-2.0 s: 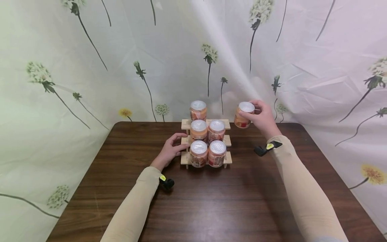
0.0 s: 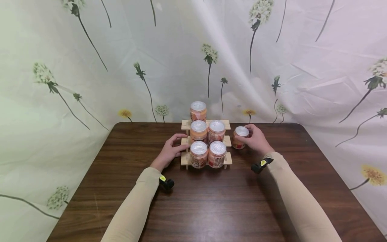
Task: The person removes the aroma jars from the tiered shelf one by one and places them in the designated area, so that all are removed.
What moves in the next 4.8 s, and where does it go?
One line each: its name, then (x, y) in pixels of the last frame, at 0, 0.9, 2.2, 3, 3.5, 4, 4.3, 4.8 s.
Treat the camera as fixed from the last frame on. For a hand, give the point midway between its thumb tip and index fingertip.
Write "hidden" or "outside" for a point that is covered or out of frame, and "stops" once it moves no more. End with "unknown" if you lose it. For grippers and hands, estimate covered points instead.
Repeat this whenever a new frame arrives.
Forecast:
orange aroma jar with silver lid: (198, 111) (198, 111) (198, 111) (201, 110) (216, 104) (238, 104) (248, 108) (261, 118)
right hand: (232, 132) (214, 106) (188, 107) (191, 108) (207, 98) (229, 97) (239, 101) (253, 112)

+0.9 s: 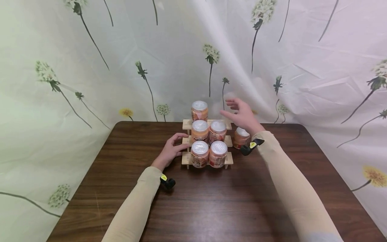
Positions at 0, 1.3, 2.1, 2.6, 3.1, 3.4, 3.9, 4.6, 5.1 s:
orange aroma jar with silver lid: (200, 110) (200, 110) (202, 110) (217, 104) (239, 104) (250, 108) (262, 118) (265, 127) (260, 136)
right hand: (215, 105) (190, 107) (193, 107) (208, 97) (230, 97) (241, 101) (254, 111) (257, 121) (252, 130)

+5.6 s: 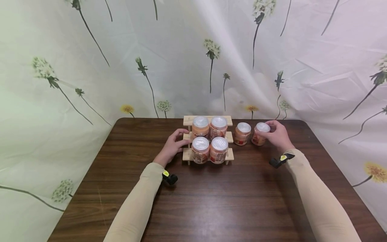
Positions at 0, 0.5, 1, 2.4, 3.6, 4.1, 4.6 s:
orange aroma jar with silver lid: (218, 126) (218, 126) (218, 126) (218, 127) (220, 127) (228, 121) (244, 115)
right hand: (252, 128) (252, 128) (254, 124) (210, 122) (209, 122) (218, 115) (234, 108)

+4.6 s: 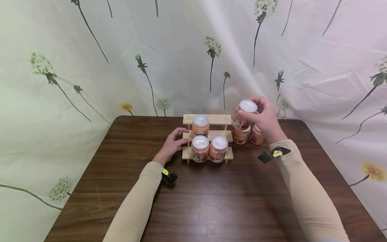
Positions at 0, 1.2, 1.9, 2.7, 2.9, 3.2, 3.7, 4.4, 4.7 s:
orange aroma jar with silver lid: (245, 114) (249, 139) (245, 148) stops
right hand: (235, 107) (239, 133) (235, 144) (239, 142) (239, 142) (239, 142) (243, 135) (231, 121) (219, 118)

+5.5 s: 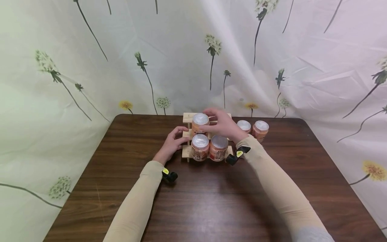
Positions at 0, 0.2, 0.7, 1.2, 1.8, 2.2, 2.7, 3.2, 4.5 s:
orange aroma jar with silver lid: (200, 124) (200, 124) (200, 124) (201, 124) (206, 121) (212, 116) (227, 114) (243, 116) (272, 131)
right hand: (193, 120) (191, 121) (190, 121) (191, 122) (196, 117) (203, 111) (217, 107) (234, 110) (262, 124)

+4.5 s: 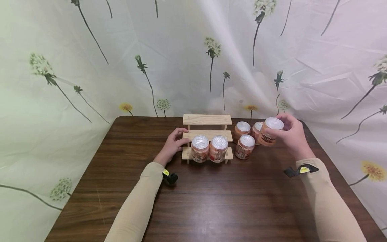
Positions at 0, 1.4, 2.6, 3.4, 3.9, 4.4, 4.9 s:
orange aroma jar with silver lid: (271, 132) (265, 148) stops
right hand: (262, 125) (256, 142) (254, 142) (259, 135) (247, 130) (226, 134) (212, 143)

